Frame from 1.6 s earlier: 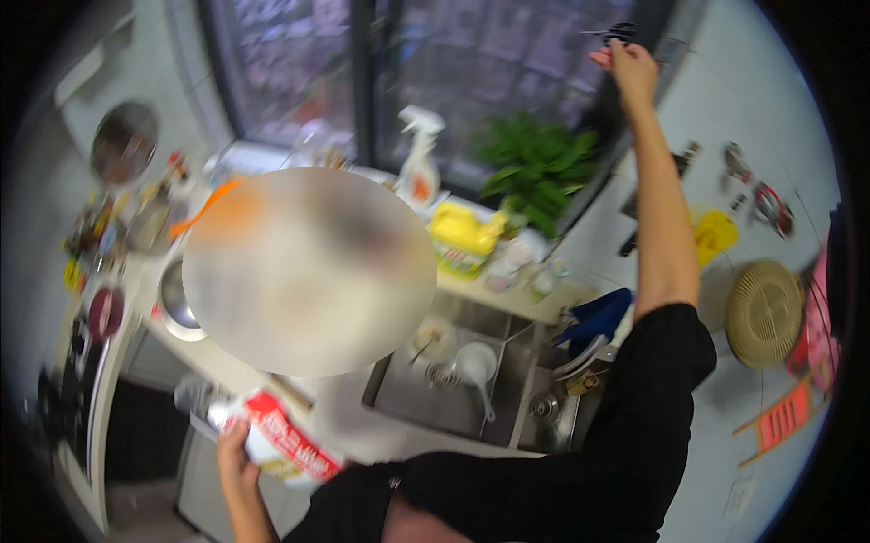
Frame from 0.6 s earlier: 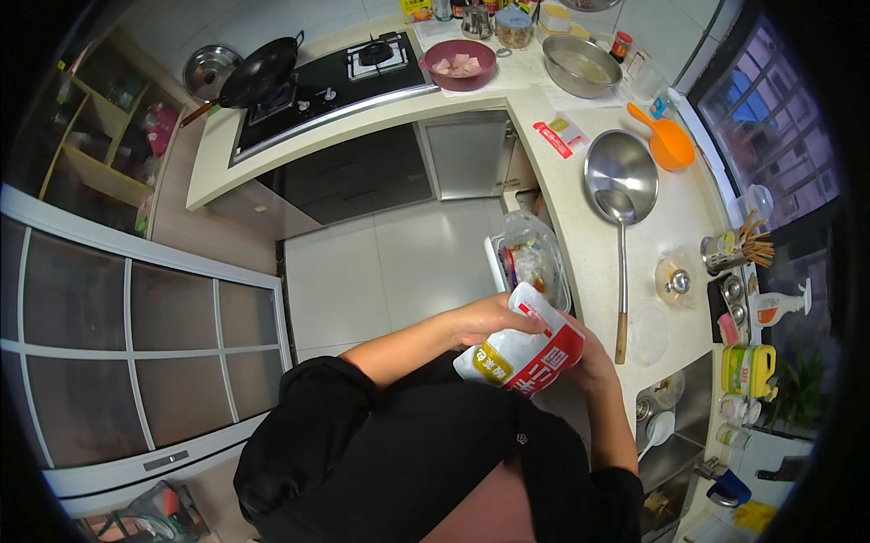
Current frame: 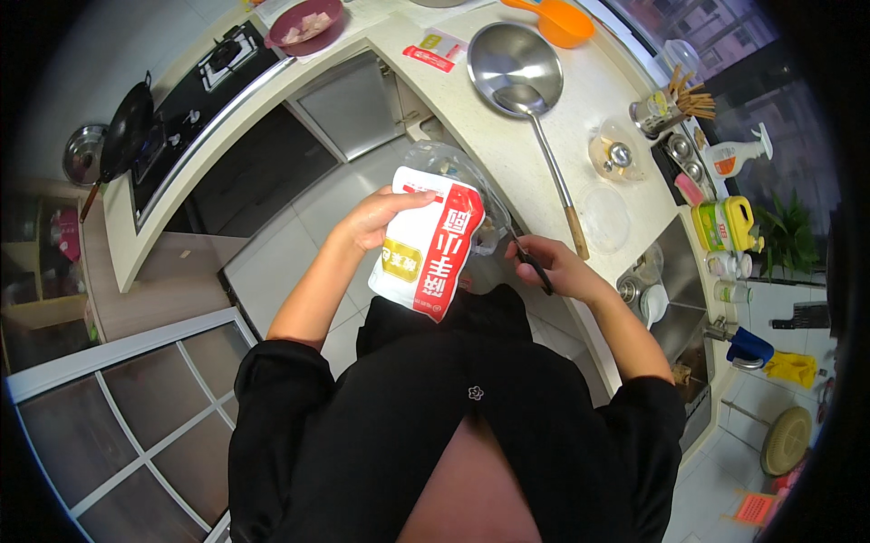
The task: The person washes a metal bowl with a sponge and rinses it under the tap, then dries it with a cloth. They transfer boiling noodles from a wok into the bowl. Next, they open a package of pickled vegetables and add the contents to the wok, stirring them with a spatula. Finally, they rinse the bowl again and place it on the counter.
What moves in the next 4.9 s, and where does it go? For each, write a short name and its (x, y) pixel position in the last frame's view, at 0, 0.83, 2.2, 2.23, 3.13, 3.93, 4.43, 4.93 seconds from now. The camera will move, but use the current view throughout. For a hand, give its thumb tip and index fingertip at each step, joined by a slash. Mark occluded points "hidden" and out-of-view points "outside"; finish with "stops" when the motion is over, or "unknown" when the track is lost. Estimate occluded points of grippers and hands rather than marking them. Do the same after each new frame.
red and white pickled vegetable pouch: (427, 242) (449, 242) (446, 230) (447, 231) (447, 249) (435, 244) (444, 208) (419, 196)
black-handled scissors: (523, 254) (524, 234) (486, 206) (486, 206) (473, 203) (472, 206) (525, 168) (524, 167)
left hand: (431, 196)/(441, 198) (454, 239)/(463, 220) (447, 218)/(454, 217) (447, 217)/(454, 217) (454, 227)/(461, 227) (448, 223)/(449, 227) (444, 199)/(445, 195) (411, 196)/(413, 193)
right hand: (514, 272)/(509, 256) (526, 255)/(522, 248) (486, 226)/(501, 209) (484, 225)/(499, 209) (469, 224)/(480, 211) (462, 218)/(478, 208) (530, 174)/(533, 173) (509, 163)/(508, 161)

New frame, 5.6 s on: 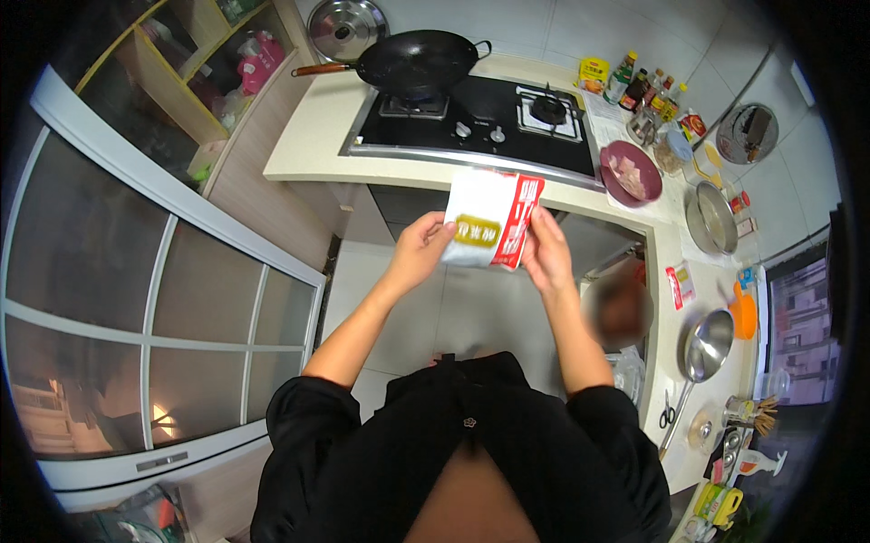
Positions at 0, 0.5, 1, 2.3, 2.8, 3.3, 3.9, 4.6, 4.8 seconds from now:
red and white pickled vegetable pouch: (491, 219) (417, 52) (423, 58) (424, 49) (419, 33) (423, 47) (422, 46) (437, 52) (439, 46)
black wok with wooden handle: (416, 62) (416, 62) (416, 62) (416, 62) (416, 62) (416, 62) (416, 62) (426, 83) (427, 82)
left hand: (460, 227)/(462, 220) (391, 53)/(394, 60) (401, 54)/(404, 56) (414, 48)/(414, 50) (410, 33)/(411, 32) (412, 38)/(414, 30) (406, 33)/(412, 24) (319, 82)/(326, 76) (319, 84)/(324, 81)
right hand: (537, 209)/(519, 201) (443, 41)/(441, 49) (439, 61)/(440, 63) (439, 46)/(442, 53) (439, 27)/(442, 31) (429, 45)/(437, 45) (438, 56)/(440, 56) (442, 62)/(444, 66) (446, 56)/(443, 54)

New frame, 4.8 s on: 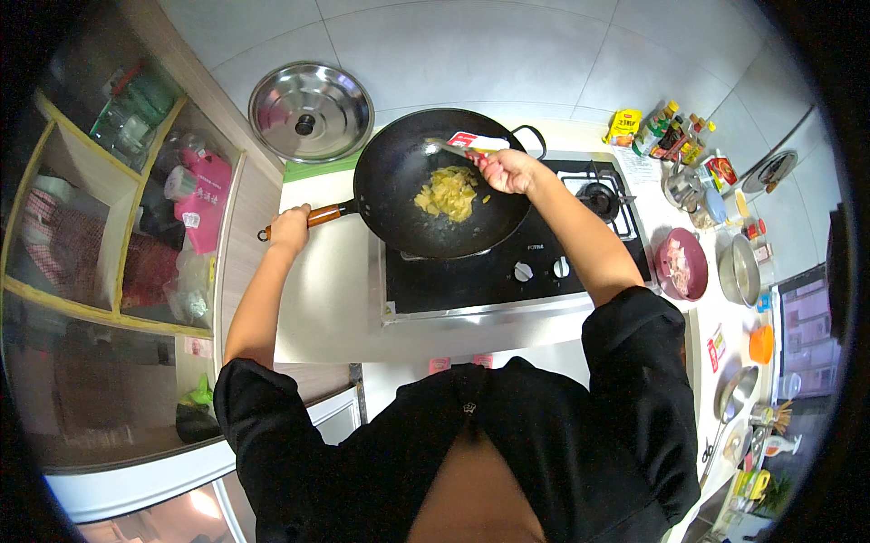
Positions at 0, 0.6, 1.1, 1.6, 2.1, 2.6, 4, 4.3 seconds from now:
red and white pickled vegetable pouch: (469, 145) (485, 144) (583, 192) (473, 146) (460, 140) (467, 155) (460, 165) (453, 180)
left hand: (299, 225)/(305, 217) (355, 258)/(357, 249) (490, 183)/(494, 182) (445, 164)/(442, 157) (439, 141)/(438, 140) (444, 158)/(442, 155) (442, 169)/(447, 190) (442, 182)/(447, 178)
right hand: (480, 162)/(479, 161) (510, 166)/(506, 171) (595, 225)/(589, 225) (506, 155)/(512, 161) (485, 154)/(491, 155) (481, 149)/(487, 144) (474, 168)/(475, 157) (477, 169)/(469, 172)

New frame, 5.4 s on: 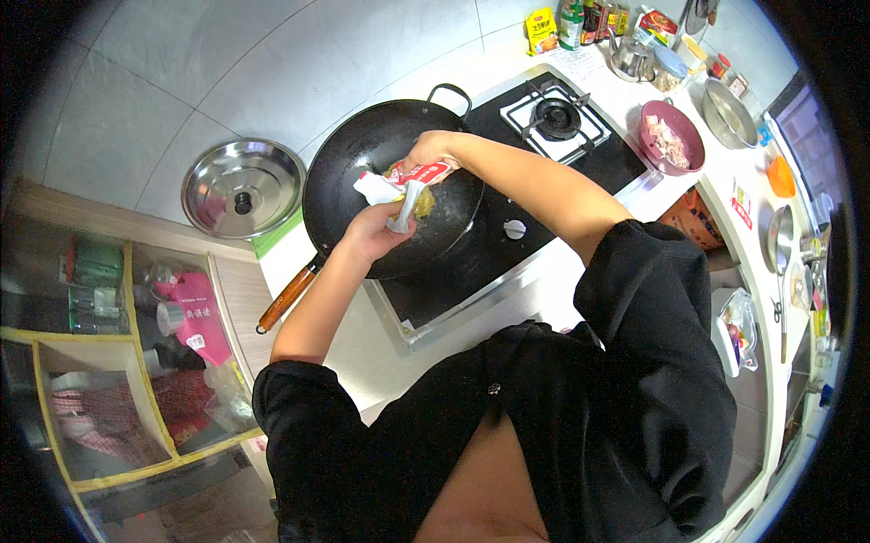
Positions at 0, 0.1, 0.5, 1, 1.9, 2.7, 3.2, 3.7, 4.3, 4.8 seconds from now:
red and white pickled vegetable pouch: (404, 186) (405, 189) (398, 184) (418, 193) (415, 189) (425, 184) (424, 189) (423, 188) (439, 180) (612, 214)
left hand: (402, 200)/(406, 196) (404, 198)/(406, 194) (405, 199)/(415, 205) (385, 168)/(382, 163) (393, 169)/(393, 167) (396, 168)/(391, 165) (394, 168)/(391, 162) (388, 169)/(383, 166) (354, 158)/(357, 146) (501, 235)/(510, 231)
right hand: (401, 176)/(408, 178) (407, 174)/(411, 175) (401, 166)/(410, 164) (397, 171)/(397, 162) (404, 161)/(403, 155) (402, 158)/(402, 151) (402, 161)/(402, 153) (400, 160)/(401, 151) (424, 148)/(424, 141) (638, 217)/(634, 212)

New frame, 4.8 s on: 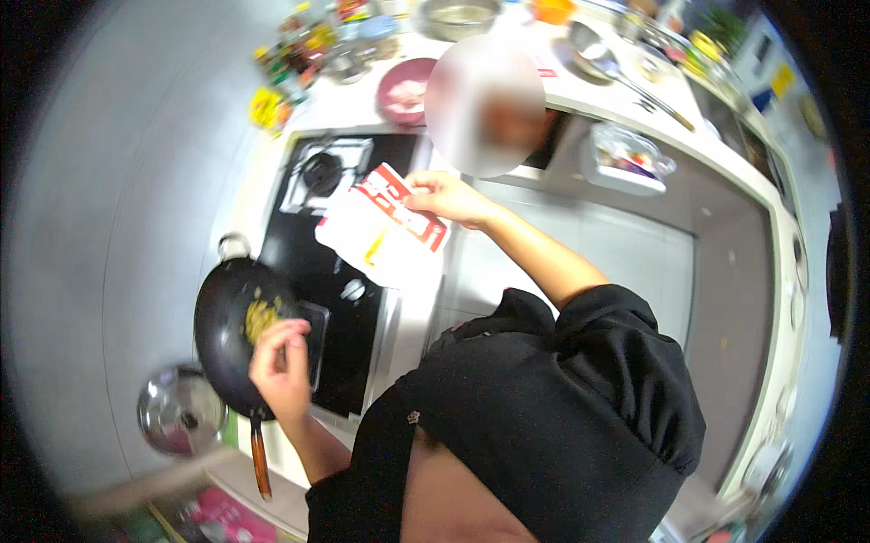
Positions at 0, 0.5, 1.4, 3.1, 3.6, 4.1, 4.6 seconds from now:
red and white pickled vegetable pouch: (382, 225) (654, 142) (619, 160) (635, 157) stops
left hand: (297, 336)/(298, 329) (509, 254)/(505, 240) (560, 245)/(552, 237) (259, 467)/(238, 457) (441, 373)/(431, 364) (560, 249)/(549, 239) (588, 74)/(576, 78)
right hand: (410, 202)/(405, 200) (675, 148)/(670, 141) (625, 169)/(626, 169) (505, 257)/(500, 255) (612, 136)/(610, 136) (681, 131)/(682, 132) (686, 139)/(687, 131)

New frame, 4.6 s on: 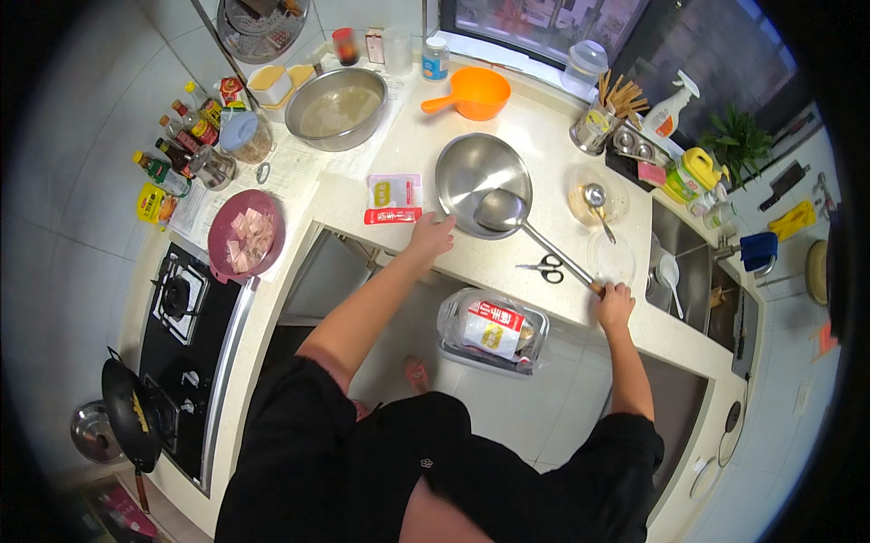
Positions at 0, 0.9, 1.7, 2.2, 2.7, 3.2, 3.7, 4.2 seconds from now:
shiny steel bowl: (483, 186) (265, 416) (205, 516) (202, 511) stops
long metal spatula with wooden grip: (546, 246) (223, 366) (139, 439) (138, 432) (137, 428) (131, 418) (135, 419) (127, 418)
left hand: (451, 222)/(441, 218) (281, 459)/(283, 456) (229, 535)/(230, 535) (233, 536)/(236, 535) (239, 536)/(239, 533) (234, 534)/(234, 530) (226, 526)/(227, 523) (225, 526)/(227, 526)
right hand: (602, 300)/(608, 290) (332, 398)/(326, 398) (150, 434)/(141, 431) (146, 431)/(138, 427) (144, 424)/(134, 422) (129, 423)/(122, 419) (144, 414)/(136, 411) (142, 411)/(132, 410)

